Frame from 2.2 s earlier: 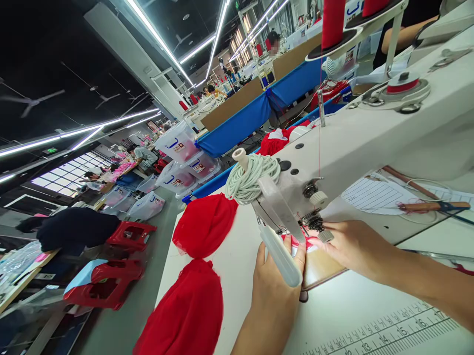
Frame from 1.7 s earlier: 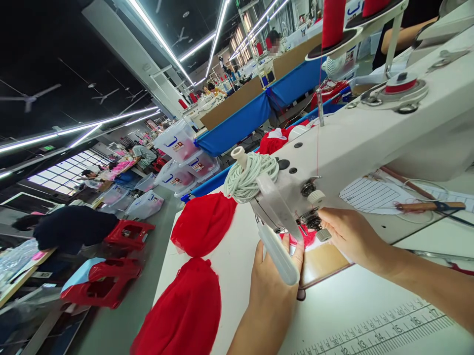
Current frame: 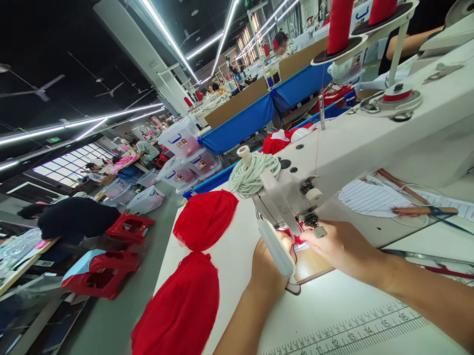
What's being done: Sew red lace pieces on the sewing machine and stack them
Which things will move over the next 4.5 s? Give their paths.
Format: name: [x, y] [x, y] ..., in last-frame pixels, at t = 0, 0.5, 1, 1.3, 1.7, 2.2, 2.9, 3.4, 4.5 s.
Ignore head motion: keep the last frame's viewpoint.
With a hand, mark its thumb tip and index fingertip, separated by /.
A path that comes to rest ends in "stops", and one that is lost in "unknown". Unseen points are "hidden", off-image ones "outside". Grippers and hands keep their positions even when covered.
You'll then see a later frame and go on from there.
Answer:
red lace piece: [297, 238] [294, 238] [293, 237] [292, 237] [290, 235] [288, 236] [287, 234] [286, 236] [283, 234]
left hand: [286, 245]/[296, 247] [294, 256]/[302, 243] [290, 255]/[299, 243] [289, 257]/[299, 242] [288, 256]/[295, 238] stops

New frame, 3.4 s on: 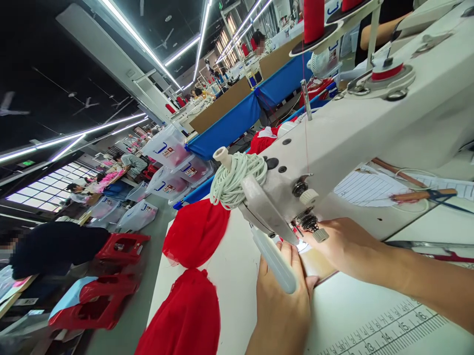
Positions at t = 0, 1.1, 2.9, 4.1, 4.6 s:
red lace piece: [285, 240] [281, 239] hidden [273, 280] [273, 287]
right hand: [316, 242]/[311, 247] [315, 235]/[308, 243] [305, 271]/[310, 270] [322, 280]/[335, 295] [334, 294]/[323, 296]

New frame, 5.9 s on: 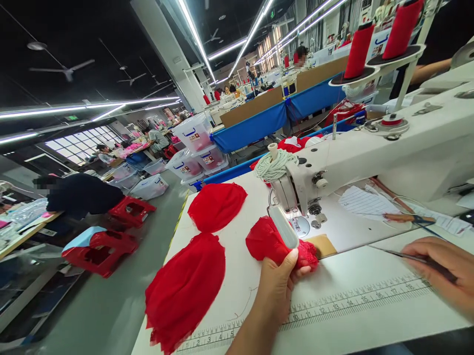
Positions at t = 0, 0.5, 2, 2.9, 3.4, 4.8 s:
red lace piece: [277, 245] [278, 245] [276, 245] [326, 291] [329, 291] [330, 292]
red-handled thread snips: [364, 255] [319, 252] [366, 249] [383, 251] stops
left hand: [301, 247]/[302, 248] [300, 246]/[303, 247] [298, 248]/[297, 251] [306, 270]/[298, 266] [311, 251]/[303, 261] [316, 262]/[309, 269]

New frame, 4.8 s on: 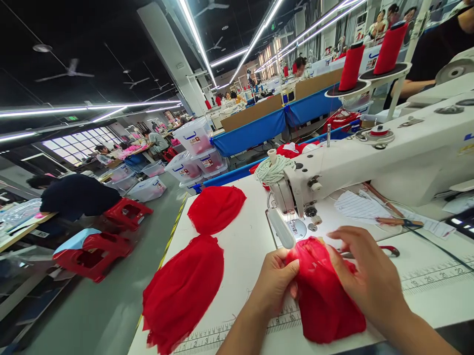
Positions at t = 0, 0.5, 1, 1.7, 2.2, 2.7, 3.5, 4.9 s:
red lace piece: [324, 290] [315, 289] [315, 289] [314, 288] [316, 288] [318, 290] [317, 287] [314, 277]
left hand: [312, 261]/[305, 268] [306, 254]/[300, 256] [310, 255]/[305, 261] [299, 249]/[302, 257] [298, 248]/[302, 256] [303, 250]/[303, 257] [300, 252]/[302, 261] [301, 249]/[303, 261]
right hand: [328, 252]/[324, 244] [314, 255]/[313, 262] [312, 251]/[310, 255] [309, 257]/[308, 245] [310, 253]/[308, 243] [314, 256]/[310, 258] stops

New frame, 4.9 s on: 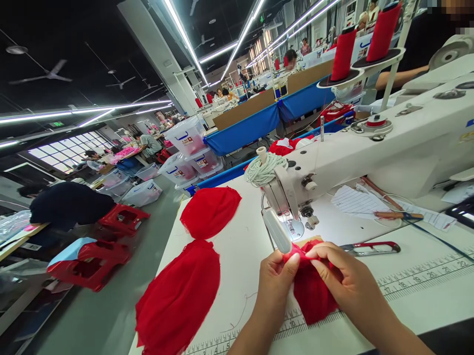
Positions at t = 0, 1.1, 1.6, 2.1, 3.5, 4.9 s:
red lace piece: [313, 284] [312, 279] [312, 279] [316, 278] [315, 282] outside
red-handled thread snips: [370, 248] [370, 248] [370, 248] [355, 249] [311, 258] [370, 269]
left hand: [298, 254]/[301, 266] [301, 257]/[298, 266] [300, 255]/[300, 261] [296, 252]/[300, 254] [298, 256]/[303, 252] outside
right hand: [313, 258]/[309, 264] [312, 254]/[313, 266] [310, 250]/[311, 262] [351, 255]/[351, 255] [323, 266]/[306, 248] outside/[311, 341]

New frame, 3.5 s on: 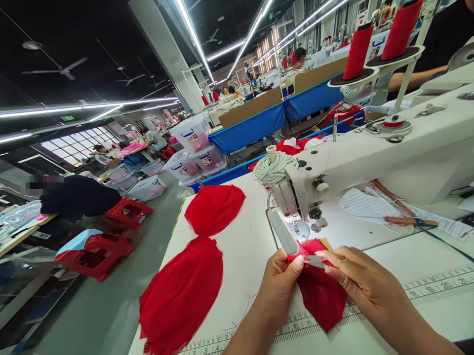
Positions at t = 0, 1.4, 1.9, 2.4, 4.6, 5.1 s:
red lace piece: [321, 286] outside [296, 310] [278, 280] [216, 209] [216, 209]
red-handled thread snips: [318, 261] [384, 263] stops
red lace piece: hidden hidden hidden hidden [179, 308] outside
left hand: [306, 258]/[311, 254] outside unknown
right hand: [331, 270]/[314, 250] outside/[318, 346] unknown

